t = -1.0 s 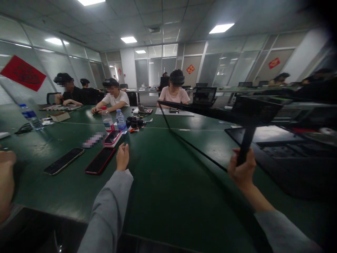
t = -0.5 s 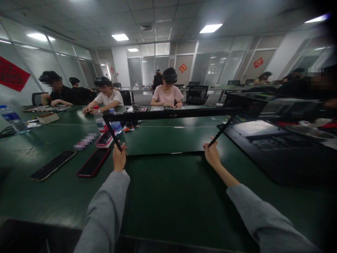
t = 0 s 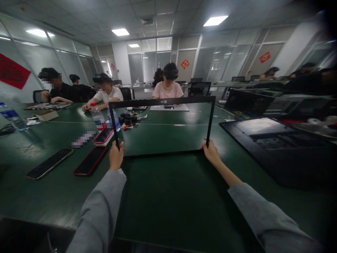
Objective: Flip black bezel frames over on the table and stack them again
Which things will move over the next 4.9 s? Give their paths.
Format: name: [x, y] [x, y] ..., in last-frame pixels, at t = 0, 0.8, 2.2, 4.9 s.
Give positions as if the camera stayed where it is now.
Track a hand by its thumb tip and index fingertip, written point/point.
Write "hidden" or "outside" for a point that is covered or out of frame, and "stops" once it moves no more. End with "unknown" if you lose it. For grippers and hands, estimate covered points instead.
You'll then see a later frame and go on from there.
black monitor bezel frame: [163, 127] [163, 144] [163, 129] [167, 134]
left hand: [123, 142]/[119, 140] [125, 150]/[123, 149] [121, 143]/[117, 138] [137, 155]/[134, 153]

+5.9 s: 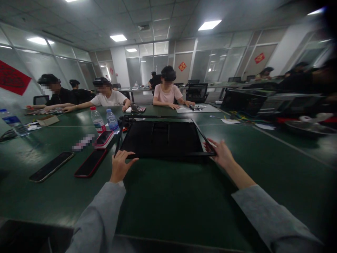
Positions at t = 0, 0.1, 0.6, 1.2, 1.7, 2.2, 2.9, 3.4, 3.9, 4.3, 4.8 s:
left hand: [138, 158]/[134, 154] [138, 157]/[134, 153] [135, 155]/[132, 152] [126, 149]/[123, 146] [125, 150]/[123, 149] [126, 149]/[123, 148] [126, 149]/[124, 149] [124, 148]/[122, 151] [124, 148]/[121, 153] [125, 148]/[121, 146] [141, 147]/[139, 141]
right hand: [216, 138]/[208, 141] [212, 140]/[208, 140] [202, 147]/[203, 142] [203, 144]/[203, 141] [202, 143]/[203, 140] [202, 143]/[203, 140] [202, 145]/[203, 141] [201, 145]/[200, 139] [201, 144]/[200, 138] [201, 144]/[201, 138] [183, 144]/[182, 138]

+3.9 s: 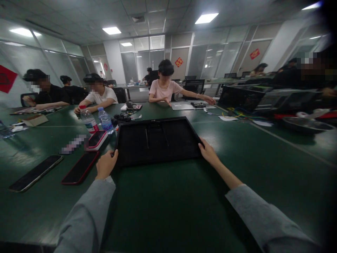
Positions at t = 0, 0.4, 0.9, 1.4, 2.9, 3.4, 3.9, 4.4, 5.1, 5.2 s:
left hand: [117, 150]/[114, 155] [117, 150]/[114, 148] [135, 149]/[133, 142] [144, 149]/[138, 141] [139, 150]/[142, 146] [126, 146]/[123, 139] [118, 146]/[114, 146] [117, 145]/[115, 148] stops
right hand: [199, 144]/[198, 137] [199, 144]/[198, 137] [180, 144]/[179, 137] [164, 145]/[165, 138] [163, 147]/[159, 144] [172, 142]/[168, 138] [194, 140]/[196, 137] [193, 138]/[192, 136] stops

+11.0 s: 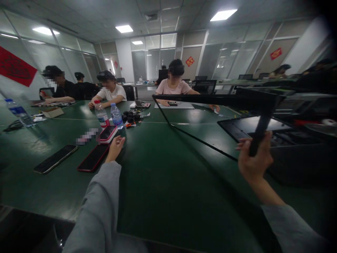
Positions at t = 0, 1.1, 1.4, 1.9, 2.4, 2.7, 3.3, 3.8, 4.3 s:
black monitor bezel frame: [208, 123] [163, 137] [165, 134] [168, 123] [168, 125] [166, 125] [165, 140] stops
left hand: [124, 138]/[121, 136] [128, 141]/[128, 145] [128, 140]/[128, 145] [122, 137]/[122, 137] [125, 138]/[122, 134] [125, 139]/[123, 134] [129, 145]/[127, 145] stops
right hand: [243, 143]/[262, 130] [206, 145]/[206, 138] [207, 144]/[209, 137] [210, 138]/[213, 135] [206, 141]/[209, 137] [206, 142]/[205, 140] [205, 146]/[205, 144] stops

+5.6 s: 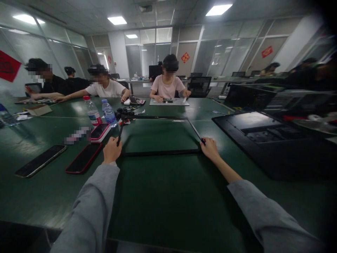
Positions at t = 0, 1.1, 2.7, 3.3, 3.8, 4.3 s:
black monitor bezel frame: [160, 136] [159, 129] [161, 139] [156, 114] [151, 105] [147, 100]
black monitor back cover: [265, 138] [265, 138] hidden hidden [236, 138] [185, 135]
left hand: [122, 141]/[120, 138] [119, 138]/[116, 132] [134, 156]/[132, 154] [129, 146]/[126, 144] [125, 143]/[123, 141] [122, 142]/[120, 141]

